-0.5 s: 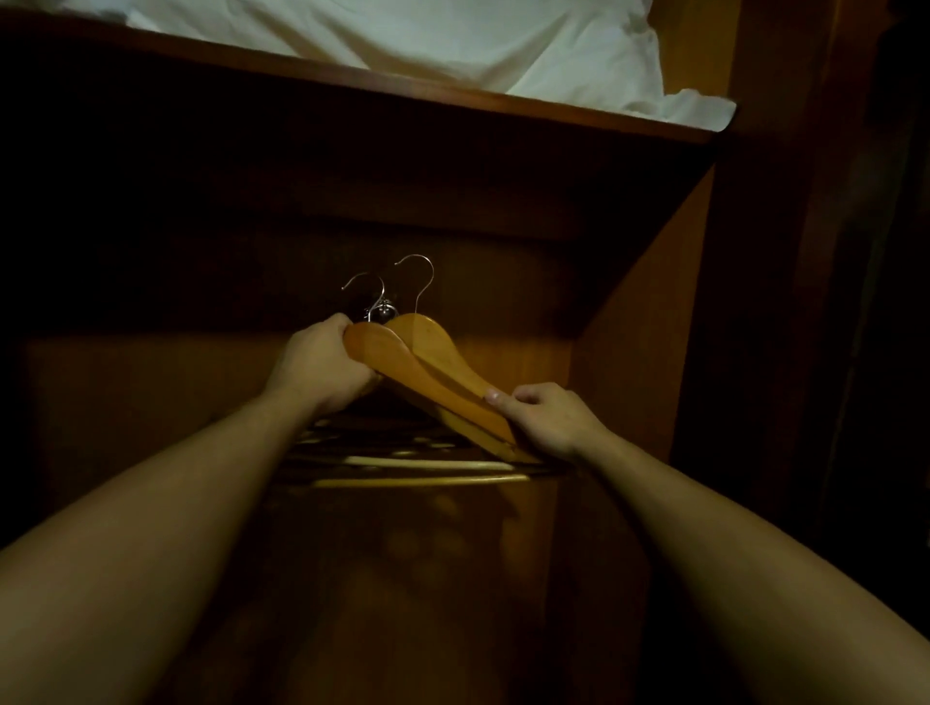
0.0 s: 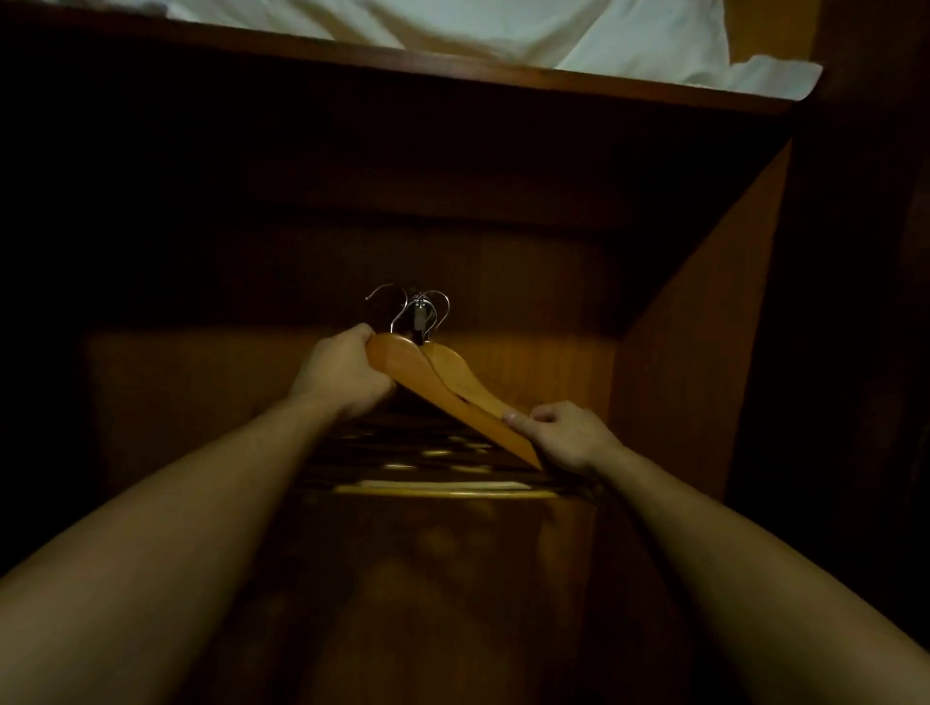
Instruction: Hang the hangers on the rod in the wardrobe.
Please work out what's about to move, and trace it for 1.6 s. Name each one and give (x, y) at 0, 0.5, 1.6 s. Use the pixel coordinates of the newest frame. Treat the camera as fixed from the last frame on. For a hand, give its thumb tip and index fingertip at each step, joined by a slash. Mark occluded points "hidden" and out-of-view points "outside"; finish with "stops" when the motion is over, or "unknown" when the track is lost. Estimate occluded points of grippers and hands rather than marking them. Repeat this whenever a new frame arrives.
orange-brown wooden hanger: (410, 371) (402, 377) (429, 386)
left hand: (391, 383)/(389, 358) (386, 390)/(384, 365) (424, 399)/(405, 359)
right hand: (507, 406)/(518, 438) (496, 408)/(510, 448) (461, 414)/(472, 416)

